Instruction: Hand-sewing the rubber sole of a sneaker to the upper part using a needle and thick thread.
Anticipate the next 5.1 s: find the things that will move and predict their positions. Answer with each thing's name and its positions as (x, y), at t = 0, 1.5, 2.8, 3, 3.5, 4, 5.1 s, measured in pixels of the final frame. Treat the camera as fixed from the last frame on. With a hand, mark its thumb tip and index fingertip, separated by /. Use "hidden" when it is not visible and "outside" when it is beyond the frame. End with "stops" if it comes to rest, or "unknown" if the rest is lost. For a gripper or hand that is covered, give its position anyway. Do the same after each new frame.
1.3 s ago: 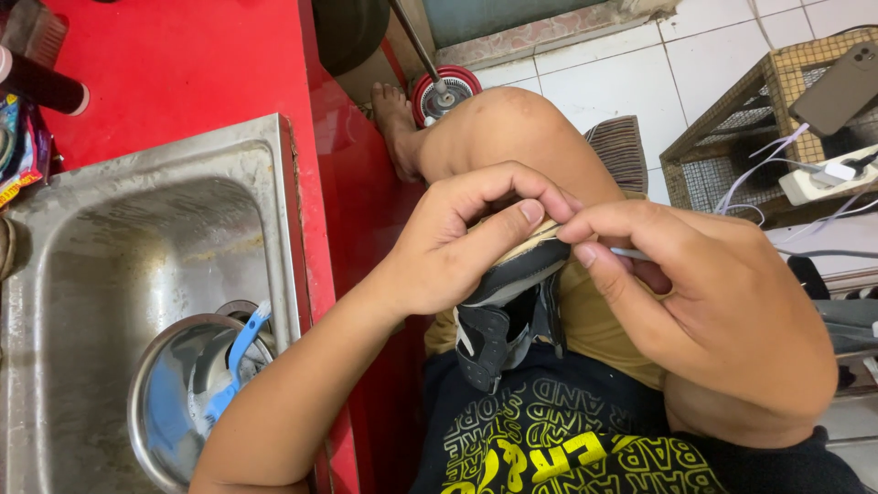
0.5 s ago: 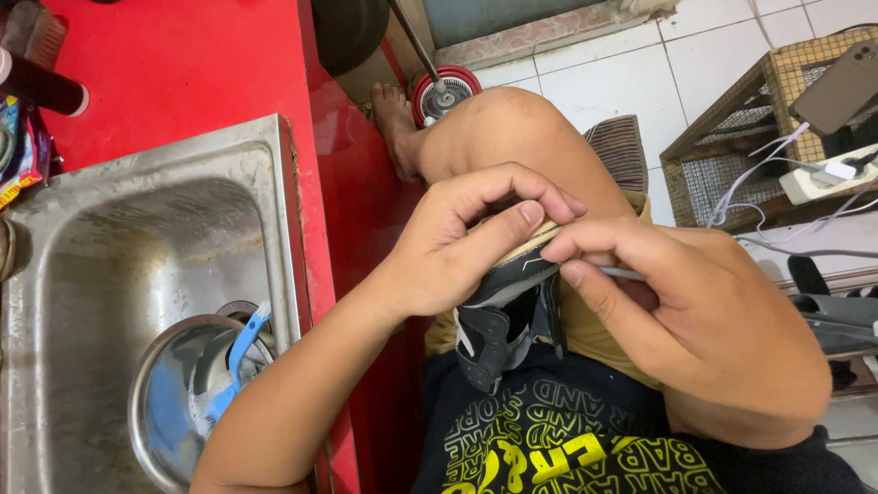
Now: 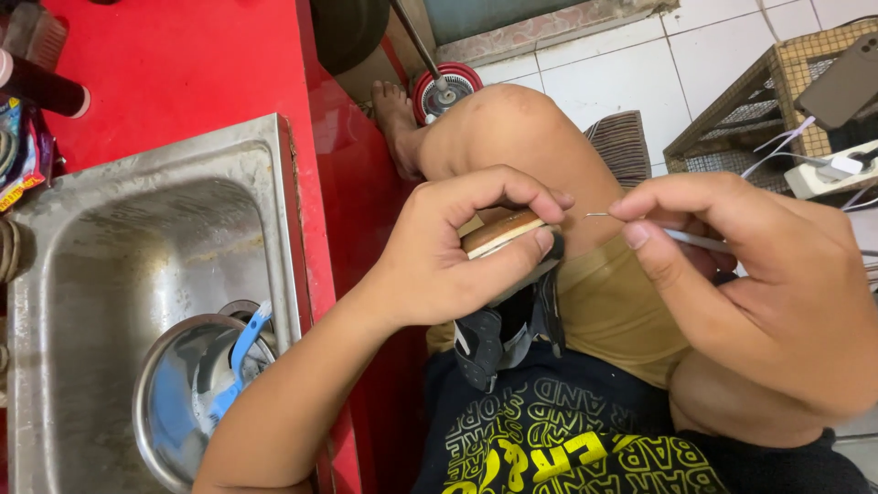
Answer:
thin metal hooked needle tool: (667, 232) (583, 267) (625, 250) (592, 253) (624, 226) (620, 225) (595, 230)
left hand: (547, 237)/(555, 220) (520, 189)/(555, 212) (517, 190)/(548, 202) (515, 189)/(552, 202) (520, 194)/(550, 204) (530, 206)/(552, 211) (552, 226)/(554, 216)
right hand: (636, 226)/(620, 211) (564, 264)/(546, 257) (606, 249)/(589, 250) (580, 254)/(555, 246) (615, 227)/(580, 223) (611, 227)/(575, 221) (574, 236)/(560, 225)

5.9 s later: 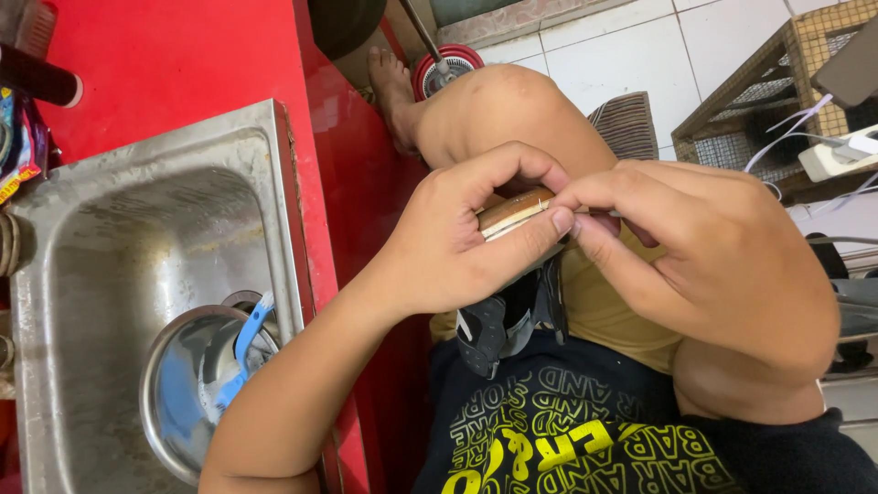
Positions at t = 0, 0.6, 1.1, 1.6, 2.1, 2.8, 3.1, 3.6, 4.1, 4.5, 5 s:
thin metal hooked needle tool: (606, 213) (608, 212) (608, 211) (606, 209) (607, 211) (607, 213) (612, 212) (609, 210) (609, 211) (620, 208) (642, 205)
left hand: (566, 219)/(564, 200) (570, 219)/(566, 195) (568, 221)/(569, 198) (566, 220)/(570, 197) (566, 220)/(571, 195) (568, 223)/(572, 201) (571, 224)/(570, 204) (570, 223)/(574, 194) (568, 223)/(571, 196) (535, 210)/(566, 202) (531, 236)/(572, 212)
right hand: (578, 218)/(567, 214) (579, 216)/(568, 214) (578, 214)/(567, 214) (576, 215)/(566, 211) (577, 215)/(566, 211) (576, 217)/(567, 214) (581, 215)/(569, 215) (579, 213)/(568, 212) (579, 214)/(569, 214) (585, 212)/(578, 209) (586, 211)/(582, 190)

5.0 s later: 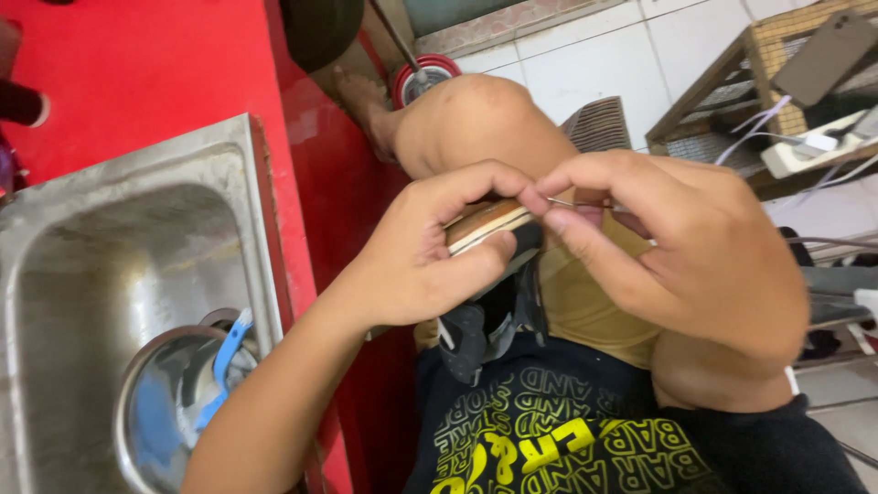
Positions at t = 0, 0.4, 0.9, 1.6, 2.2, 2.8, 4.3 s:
black sneaker with brown and white sole: (488, 295) (509, 296) (631, 329) (690, 300) (462, 286) (513, 289) (527, 289)
thin metal hooked needle tool: (604, 207) (592, 193) outside (818, 196) (635, 240) (708, 228) (596, 269)
left hand: (502, 240)/(539, 216) (516, 233)/(520, 212) (624, 264)/(607, 242) (731, 233)/(726, 150) (498, 286)/(475, 179) (554, 225)/(560, 168) (553, 181)/(566, 216)
right hand: (552, 215)/(548, 195) (561, 222)/(564, 194) outside (707, 259)/(727, 179) (583, 241)/(554, 233) (669, 218)/(682, 175) (574, 262)/(581, 250)

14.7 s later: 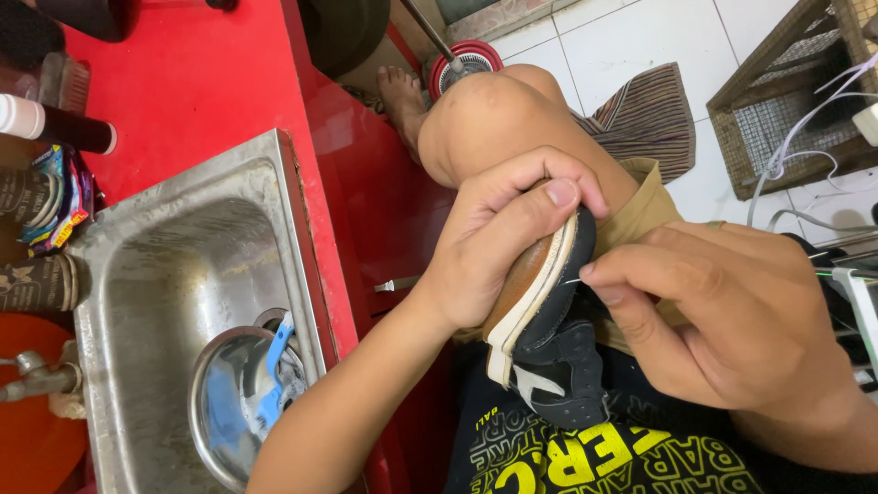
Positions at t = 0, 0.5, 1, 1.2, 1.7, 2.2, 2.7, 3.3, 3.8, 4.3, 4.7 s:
thin metal hooked needle tool: (627, 274) (631, 274) (629, 270) (632, 272) (631, 271) (632, 269) (628, 267) (623, 280) (605, 288) (604, 288) (596, 284)
left hand: (572, 187)/(596, 214) (573, 189)/(597, 216) (571, 189)/(599, 215) (574, 189)/(601, 216) (573, 189)/(597, 212) (568, 187)/(597, 210) (572, 188)/(596, 212) (569, 185)/(594, 212) (564, 179)/(592, 210) (564, 178)/(592, 209) (554, 170)/(583, 202)
right hand: (605, 282)/(600, 262) (605, 279)/(604, 260) (605, 277)/(603, 256) (608, 277)/(604, 258) (608, 275)/(604, 256) (608, 268)/(604, 252) (605, 269)/(603, 251) (597, 281)/(590, 268) (592, 293)/(567, 279) (592, 290)/(570, 277) (583, 291)/(560, 274)

